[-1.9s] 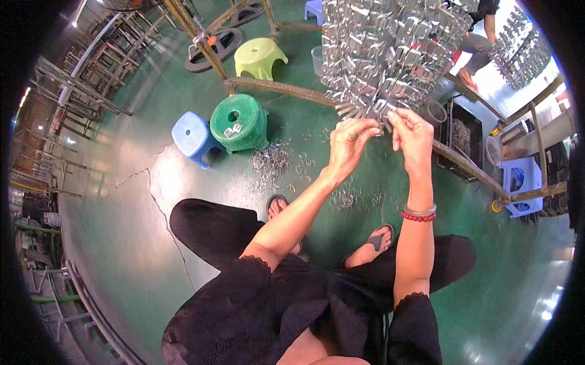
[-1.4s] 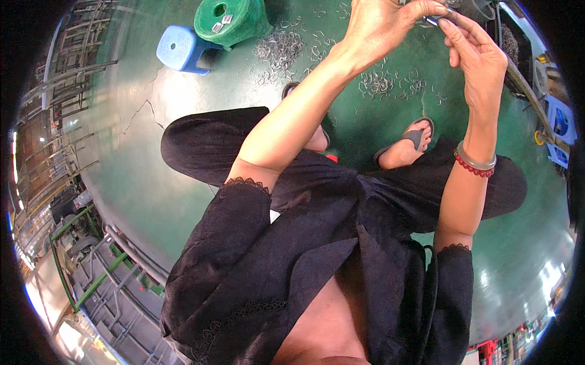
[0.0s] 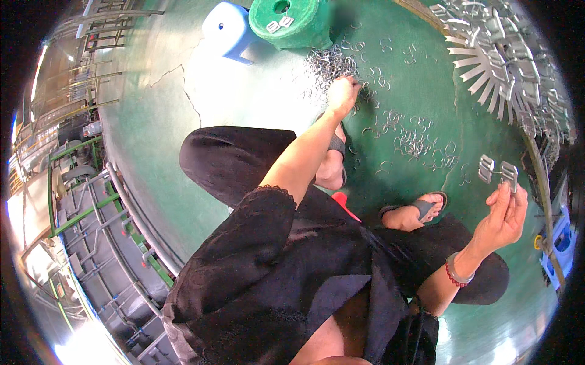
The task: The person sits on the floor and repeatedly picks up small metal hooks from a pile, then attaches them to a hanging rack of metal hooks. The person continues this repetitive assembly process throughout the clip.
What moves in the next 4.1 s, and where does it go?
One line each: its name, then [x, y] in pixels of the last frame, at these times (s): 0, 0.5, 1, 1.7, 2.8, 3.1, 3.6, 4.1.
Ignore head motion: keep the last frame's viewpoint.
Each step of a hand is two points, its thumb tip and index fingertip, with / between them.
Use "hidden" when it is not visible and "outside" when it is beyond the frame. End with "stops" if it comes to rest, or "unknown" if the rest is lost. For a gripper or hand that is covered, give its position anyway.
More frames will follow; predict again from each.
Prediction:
linked silver metal buckles: [498, 172] [491, 171] [491, 173] [492, 174] [487, 164] [484, 159] [490, 149] [514, 133]
small wire hook: hidden hidden [361, 57] [511, 165] [500, 163] [494, 153] [499, 141] hidden
left hand: [360, 87]/[356, 84] [363, 78]/[363, 70] [366, 61]/[364, 59] [496, 176]/[500, 163] [487, 157]/[492, 153] [479, 146]/[481, 138] [487, 132]/[489, 126] [514, 133]/[518, 125]
right hand: [505, 187]/[509, 180] [495, 185]/[493, 191] [492, 184]/[496, 182] [496, 179]/[498, 172] [541, 110]/[536, 99] [528, 81]/[522, 84] [528, 101]/[521, 98] [532, 132]/[531, 131]

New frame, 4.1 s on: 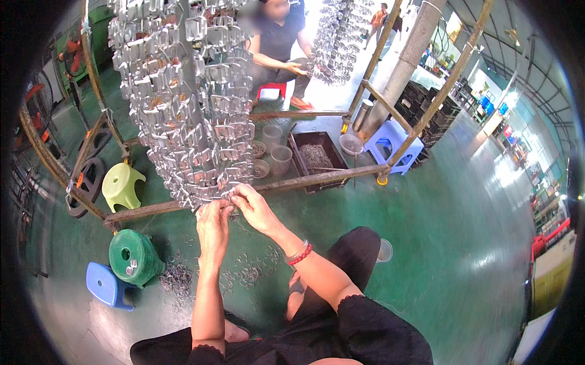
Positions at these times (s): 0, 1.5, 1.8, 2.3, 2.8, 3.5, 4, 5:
hanging rack of metal buckles: [189, 100] [223, 153] stops
linked silver metal buckles: [229, 209] [233, 208] [243, 200] [248, 190] [248, 193] [256, 199] [250, 198] [251, 199]
left hand: [228, 209]/[225, 205] [232, 208]/[225, 202] [218, 244]/[215, 241] [158, 287]/[157, 288] [191, 256]/[190, 255] [191, 242]/[190, 243] [194, 255]/[194, 255] [196, 238]/[191, 238]
right hand: [234, 197]/[236, 196] [233, 209]/[236, 209] [242, 202]/[247, 207] [246, 192]/[255, 199] [247, 196]/[253, 202] [253, 200]/[256, 207] [250, 200]/[251, 203] [251, 202]/[256, 207]

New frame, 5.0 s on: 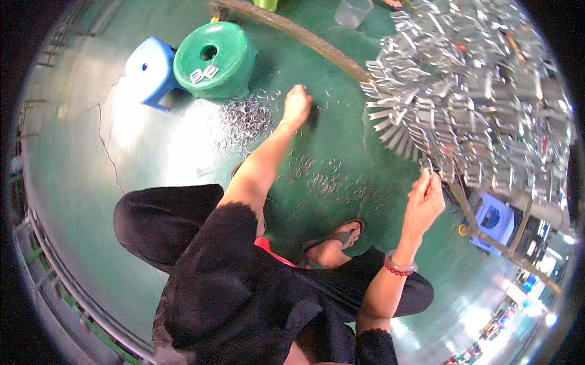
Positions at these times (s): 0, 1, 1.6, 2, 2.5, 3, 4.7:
hanging rack of metal buckles: [471, 100] [471, 100] [471, 100] [471, 100] [471, 100] [471, 100] [445, 101]
linked silver metal buckles: [427, 167] [417, 160] [423, 166] [424, 164] [420, 164] [419, 166] [419, 148]
small wire hook: hidden hidden hidden [324, 178] [372, 184] [408, 157] [405, 142]
left hand: [307, 98]/[301, 92] [356, 160]/[363, 155] [300, 176]/[298, 181] [324, 180]/[322, 186] [369, 182]/[370, 180] [404, 160]/[403, 156] [401, 134]/[402, 133]
right hand: [425, 171]/[421, 178] [418, 167]/[410, 167] [424, 172]/[419, 171] [425, 170]/[419, 171] [422, 172]/[418, 172] [422, 172]/[413, 175] [415, 150]/[417, 149]

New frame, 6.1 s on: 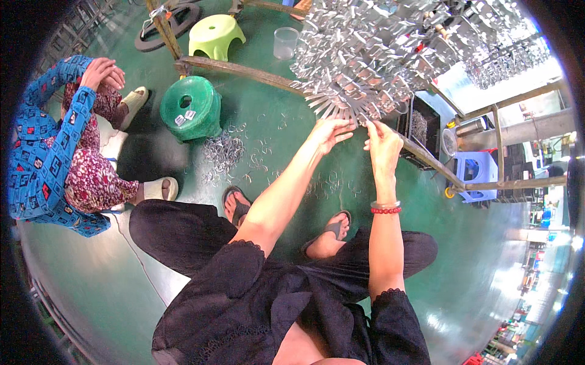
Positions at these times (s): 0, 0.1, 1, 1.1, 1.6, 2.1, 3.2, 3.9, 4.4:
hanging rack of metal buckles: [379, 53] [380, 53] [391, 38] [391, 43] [386, 60] stops
silver metal buckle: [365, 120] [365, 119] [351, 112] [353, 116] [357, 123] hidden [368, 115] [361, 129] [361, 137]
small wire hook: hidden hidden hidden hidden hidden hidden [296, 202] [353, 127] [356, 141]
left hand: [346, 120]/[347, 118] [345, 120]/[347, 117] [344, 127]/[348, 127] [343, 137]/[347, 142] [352, 125]/[356, 135] [347, 115]/[350, 123] [289, 216]/[290, 211] [349, 128]/[351, 130] [354, 142]/[356, 145]
right hand: [370, 123]/[372, 122] [373, 119]/[376, 118] [346, 112]/[347, 115] [350, 117]/[352, 118] [361, 127]/[358, 122] [356, 117]/[354, 117] [371, 117]/[370, 115] [366, 131]/[363, 132] [362, 142]/[364, 138]

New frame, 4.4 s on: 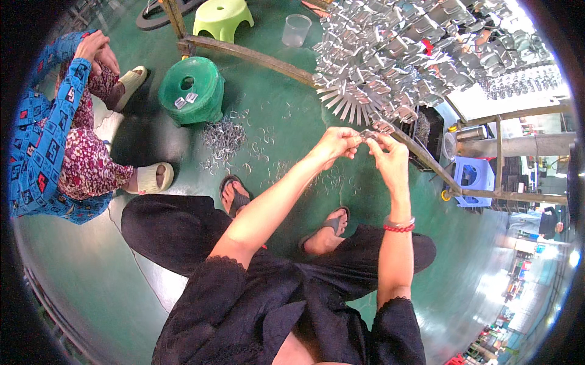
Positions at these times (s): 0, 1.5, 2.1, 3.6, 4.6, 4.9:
hanging rack of metal buckles: [402, 57] [402, 70] [397, 70] [415, 35] [430, 9] [444, 7]
silver metal buckle: [369, 135] [381, 120] [374, 116] [379, 111] hidden hidden
small wire hook: [362, 138] [369, 119] [364, 119] hidden hidden hidden
left hand: [361, 139]/[362, 142] [361, 114]/[364, 116] [357, 116]/[360, 118] [348, 112]/[351, 112] stops
right hand: [370, 141]/[371, 136] [377, 121]/[385, 124] [370, 119]/[377, 120] [381, 114]/[380, 116] [474, 66]/[473, 68] [465, 57]/[465, 57]

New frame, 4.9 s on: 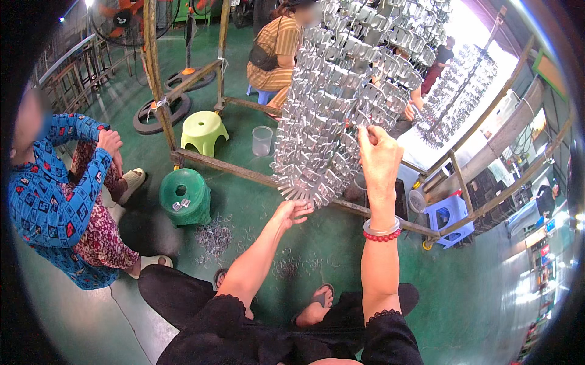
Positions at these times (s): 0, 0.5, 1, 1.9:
hanging rack of metal buckles: [347, 96] [348, 96] [320, 153] [320, 153]
left hand: [304, 202]/[308, 201] [304, 201]/[307, 201] [296, 207]/[300, 206] [189, 301]/[188, 284]
right hand: [362, 131]/[365, 130] [394, 109]/[393, 112] [414, 170]/[417, 171] [368, 263]/[371, 255]

